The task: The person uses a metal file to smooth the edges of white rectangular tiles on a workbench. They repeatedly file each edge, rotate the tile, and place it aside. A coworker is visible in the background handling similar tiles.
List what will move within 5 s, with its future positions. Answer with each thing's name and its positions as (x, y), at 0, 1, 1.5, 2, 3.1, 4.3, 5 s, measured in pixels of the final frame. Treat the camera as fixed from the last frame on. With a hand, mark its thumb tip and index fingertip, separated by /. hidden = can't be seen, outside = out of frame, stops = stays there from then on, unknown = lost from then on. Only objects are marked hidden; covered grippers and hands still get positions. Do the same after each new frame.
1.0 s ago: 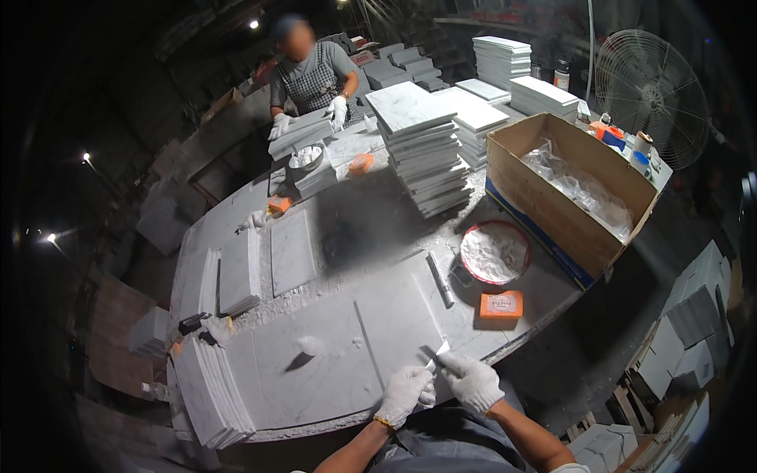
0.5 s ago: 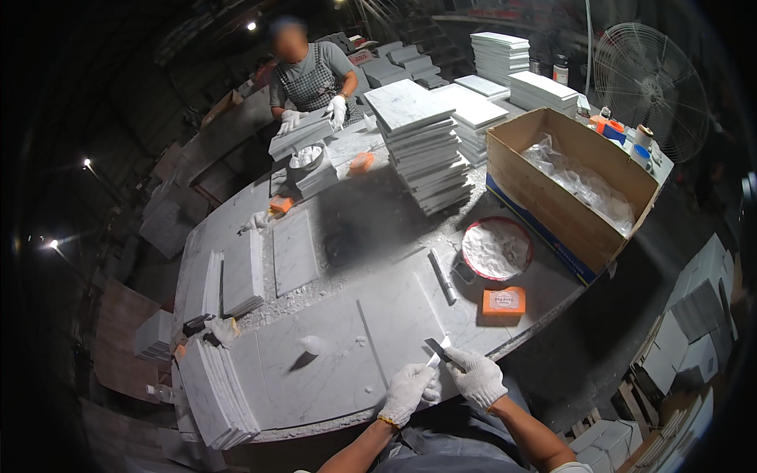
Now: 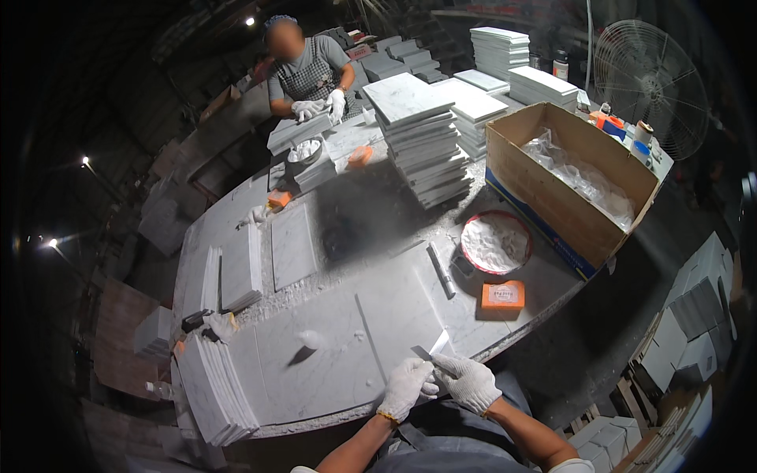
dark flat metal blade: (423, 355) (436, 342) (422, 355) (432, 340) stops
right hand: (440, 372)/(436, 360) (447, 364)/(438, 346) (444, 369)/(432, 352) (453, 359)/(435, 340) (454, 361)/(444, 346) (457, 353)/(440, 338) (454, 359)/(442, 347)

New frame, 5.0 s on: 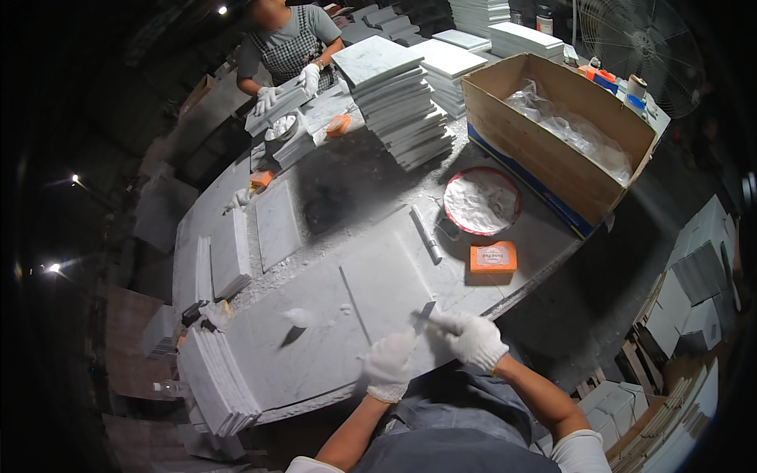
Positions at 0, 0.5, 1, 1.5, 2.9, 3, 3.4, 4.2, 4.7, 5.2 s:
shiny metal scraper blade: (423, 318) (422, 319) (424, 316) (422, 317) (437, 194) (437, 193) (439, 187) (440, 193) (450, 201) (455, 181)
dark flat metal blade: (423, 316) (432, 310) (418, 326) (422, 331) (477, 322) (474, 323) (476, 326) (471, 329) (467, 332) (472, 324)
left hand: (417, 341)/(410, 333) (415, 343)/(410, 333) (415, 342)/(410, 336) (409, 343)/(404, 334) (431, 189)/(419, 189) (430, 188)/(420, 185) (427, 193)/(422, 188) (436, 204)/(429, 200) (443, 216)/(433, 213) (447, 195)/(440, 198)
right hand: (445, 329)/(431, 317) (446, 332)/(430, 319) (444, 331)/(427, 321) (448, 337)/(432, 322) (486, 342)/(488, 323) (483, 343)/(485, 325) (485, 343)/(487, 325) (479, 347)/(480, 330) (476, 351)/(477, 332) (478, 346)/(473, 327)

